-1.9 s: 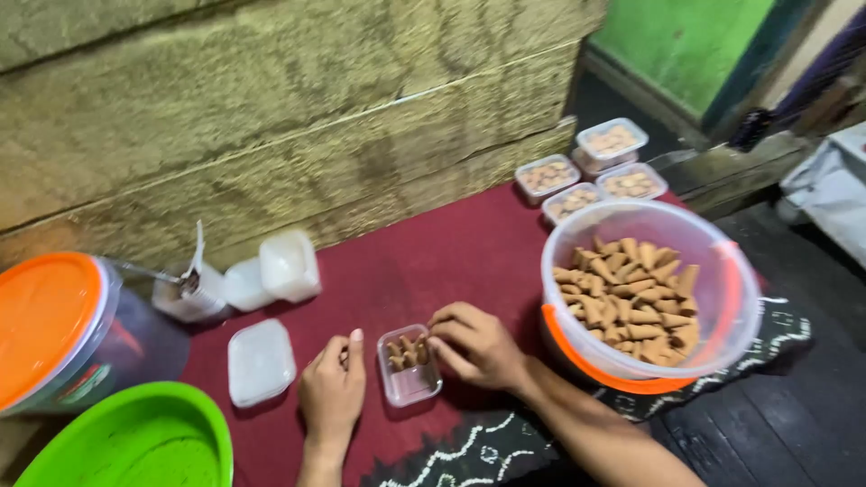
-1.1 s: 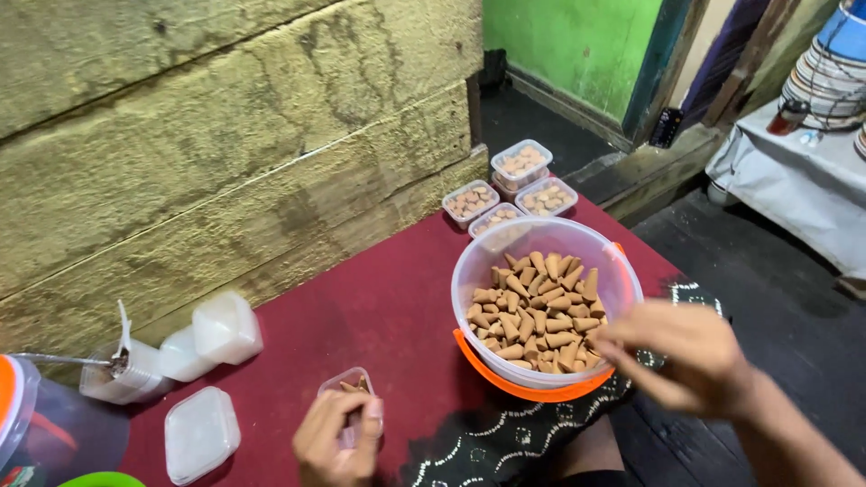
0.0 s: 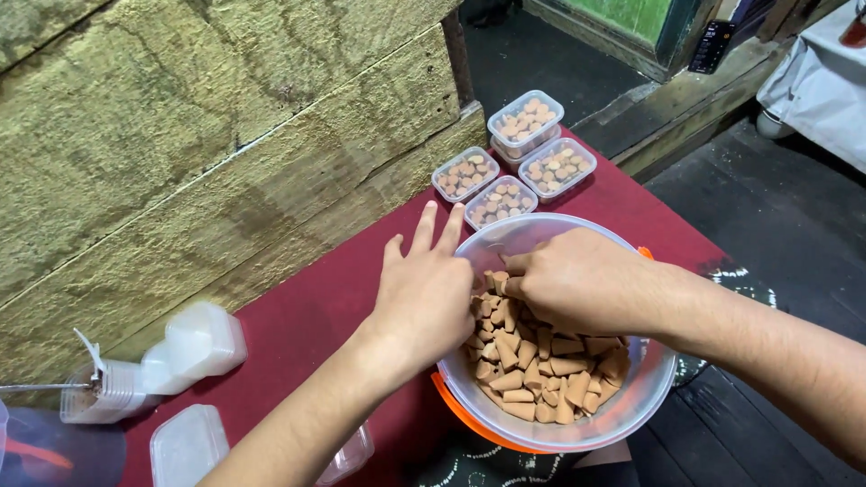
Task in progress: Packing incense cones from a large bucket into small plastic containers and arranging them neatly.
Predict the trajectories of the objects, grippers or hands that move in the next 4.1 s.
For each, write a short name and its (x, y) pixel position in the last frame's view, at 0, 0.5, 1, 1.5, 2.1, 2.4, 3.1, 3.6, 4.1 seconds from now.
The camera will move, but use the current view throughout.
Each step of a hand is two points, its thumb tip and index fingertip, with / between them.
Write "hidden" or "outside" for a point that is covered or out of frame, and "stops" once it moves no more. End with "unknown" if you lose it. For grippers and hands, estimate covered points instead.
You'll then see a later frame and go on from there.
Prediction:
brown incense cone: hidden hidden hidden hidden (482, 283) (442, 297) (389, 379) (388, 388) (363, 398)
brown incense cone: hidden hidden hidden hidden hidden (504, 308) (436, 420) (383, 435) (383, 392)
left hand: (464, 310)/(464, 289) (463, 303)/(460, 283) (481, 291)/(472, 281) (477, 297)/(471, 289) (481, 306)/(479, 287) (453, 316)/(435, 284) (389, 401)/(380, 365) (377, 428)/(384, 376) (387, 417)/(360, 396)
right hand: (538, 297)/(530, 291) (535, 309)/(518, 288) (532, 304)/(526, 291) (534, 303)/(536, 289) (537, 304)/(515, 289) (519, 303)/(500, 307) (455, 414)/(440, 393) (398, 433)/(378, 380) (381, 419)/(374, 396)

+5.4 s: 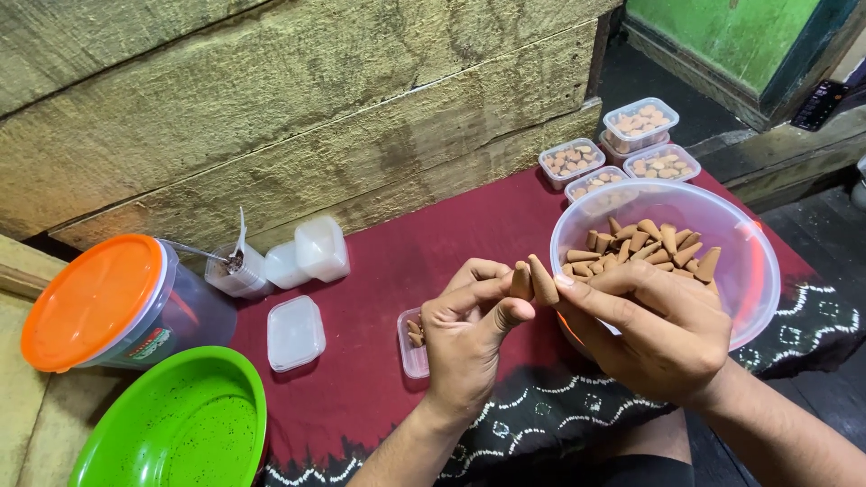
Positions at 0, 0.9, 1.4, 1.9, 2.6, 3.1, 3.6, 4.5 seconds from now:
brown incense cone: (521, 281) (532, 286) (581, 263) (584, 247) (515, 264) (449, 331) (403, 356) (371, 316)
brown incense cone: (541, 280) (551, 285) (602, 262) (602, 245) (532, 264) (466, 330) (416, 353) (379, 311)
brown incense cone: hidden hidden hidden hidden hidden (519, 326) (433, 349) (426, 324)
left hand: (533, 303)/(528, 286) (557, 305)/(549, 290) (603, 278)/(593, 275) (604, 257)/(596, 250) (532, 275)/(531, 272) (467, 344)/(464, 346) (417, 370)/(420, 353) (381, 320)/(372, 312)
right hand: (561, 295)/(564, 283) (581, 295)/(574, 281) (620, 278)/(623, 256) (631, 257)/(631, 252) (627, 253)/(634, 259) (531, 324)/(513, 316) (445, 355)/(443, 349) (433, 326)/(429, 316)

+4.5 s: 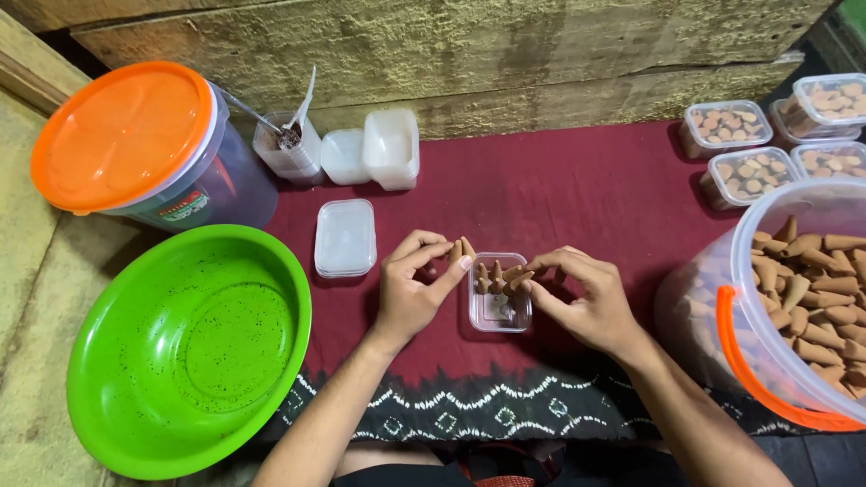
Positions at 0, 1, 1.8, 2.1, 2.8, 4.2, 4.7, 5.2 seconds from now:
brown incense cone: (456, 252) (464, 253) (464, 257) (465, 257) (478, 279) (490, 294) (480, 279) (474, 267)
brown incense cone: (467, 249) (476, 255) (477, 258) (477, 259) (489, 278) (503, 283) (514, 282) (503, 295)
left hand: (469, 260)/(458, 247) (477, 260)/(470, 247) (475, 261)/(470, 249) (476, 262)/(469, 251) (489, 284)/(489, 274) (497, 294)/(494, 287) (486, 284)/(488, 265) (475, 272)/(479, 244)
right hand: (526, 283)/(527, 271) (513, 297)/(510, 290) (512, 304)/(510, 297) (513, 302)/(512, 295) (514, 286)/(510, 269) (511, 288)/(503, 276) (525, 277)/(522, 274) (512, 290)/(509, 288)

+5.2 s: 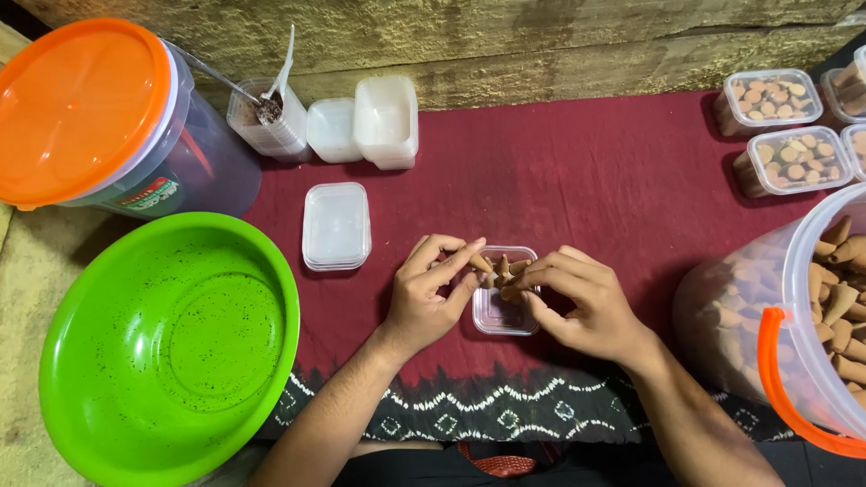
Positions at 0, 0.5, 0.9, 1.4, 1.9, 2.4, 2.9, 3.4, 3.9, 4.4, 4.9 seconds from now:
brown incense cone: (480, 264) (479, 261) (491, 278) (501, 291) (485, 295) (490, 296) (495, 297) (495, 297) hidden hidden hidden
left hand: (481, 268)/(486, 239) (482, 266)/(487, 240) (506, 287)/(495, 269) (515, 312)/(505, 280) (466, 256)/(470, 247) (461, 256)/(464, 248) (467, 253)/(477, 246) (467, 265)/(469, 263) outside/(850, 297) (855, 261)/outside outside
right hand: (522, 290)/(519, 289) (516, 294)/(515, 295) (528, 282)/(520, 273) (516, 285)/(512, 278) (503, 302)/(499, 297) (486, 299)/(483, 294) (549, 329)/(546, 322) (739, 479)/(732, 456) (851, 458)/(820, 446) (814, 407)/(814, 413) (828, 405)/(832, 423)

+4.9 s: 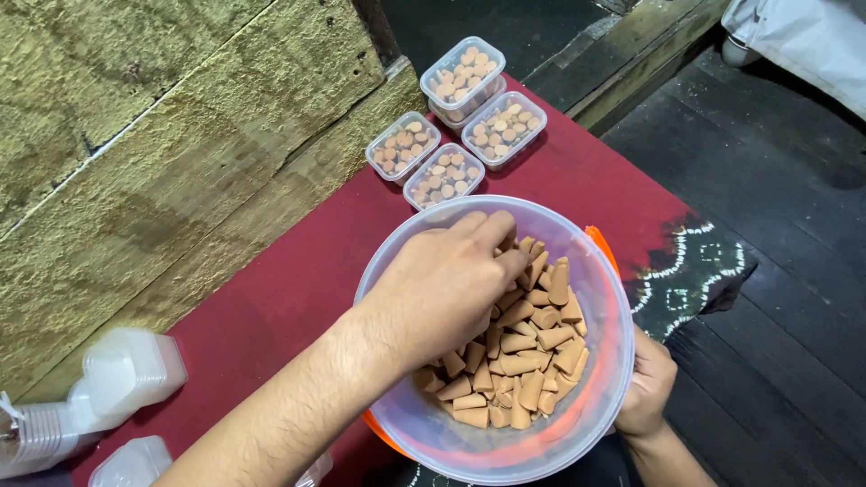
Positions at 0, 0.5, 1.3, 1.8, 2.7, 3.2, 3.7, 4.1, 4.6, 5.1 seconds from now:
brown incense cone: hidden (533, 262) (534, 267) (481, 287) (436, 294) (439, 319) (434, 322) (435, 268) hidden hidden
brown incense cone: hidden hidden hidden (508, 289) (450, 303) (460, 328) (451, 331) (489, 274) (496, 262) (525, 247)
left hand: (490, 281)/(511, 264) (535, 271)/(514, 270) (519, 283)/(494, 296) (497, 316)/(500, 309) (431, 318)/(479, 276) (429, 341)/(475, 336) (447, 349)/(451, 288) (436, 287)/(430, 255) (458, 264)/(465, 270) (474, 265)/(488, 271)
right hand: (593, 350)/(604, 366) (591, 349)/(600, 364) (605, 345)/(591, 345) (669, 348)/(651, 345) (466, 369)/(459, 347) (458, 385)/(474, 367) (453, 359)/(462, 349) (488, 303)/(511, 297) (495, 292)/(518, 286) (519, 277)/(551, 272)

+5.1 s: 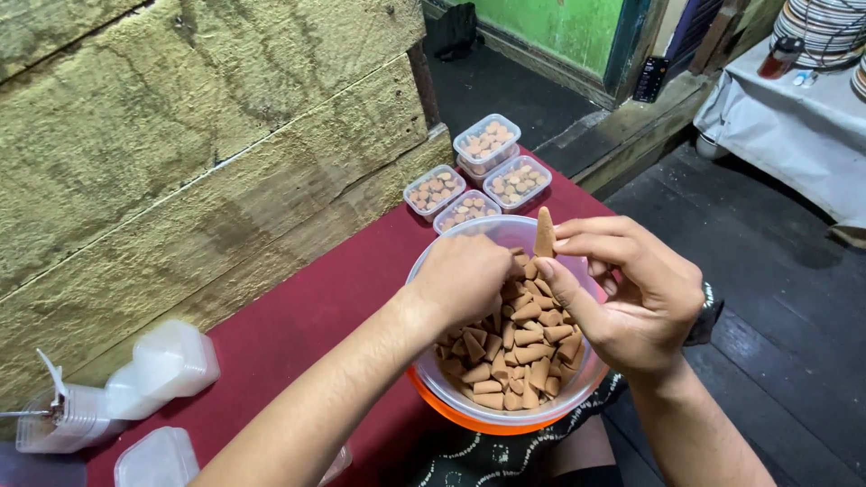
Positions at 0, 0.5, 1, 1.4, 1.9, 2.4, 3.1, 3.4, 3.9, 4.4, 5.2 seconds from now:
brown incense cone: (544, 234) (544, 232) (543, 233) (525, 250) (510, 256) (505, 261) (495, 277) (497, 280) (489, 285) (475, 277) (401, 417)
brown incense cone: hidden hidden hidden (502, 266) (498, 254) (493, 259) (481, 273) (483, 276) (475, 282) (460, 278) (388, 419)
left hand: (492, 280)/(502, 287) (505, 298)/(517, 288) (520, 306)/(508, 291) (485, 272)/(483, 257) (491, 253)/(484, 237) (492, 264)/(479, 241) (488, 287)/(470, 267) (482, 283)/(469, 267) (489, 288)/(478, 256) (480, 285)/(465, 258) (404, 420)/(395, 402)
right hand: (539, 255)/(561, 250) (540, 253)/(560, 250) (540, 256)/(560, 248) (526, 273)/(540, 253) (517, 274)/(521, 254) (511, 278)/(516, 264) (506, 287)/(499, 272) (503, 290)/(496, 264) (497, 299)/(489, 282) (515, 277)/(517, 275) (550, 262)/(560, 253)

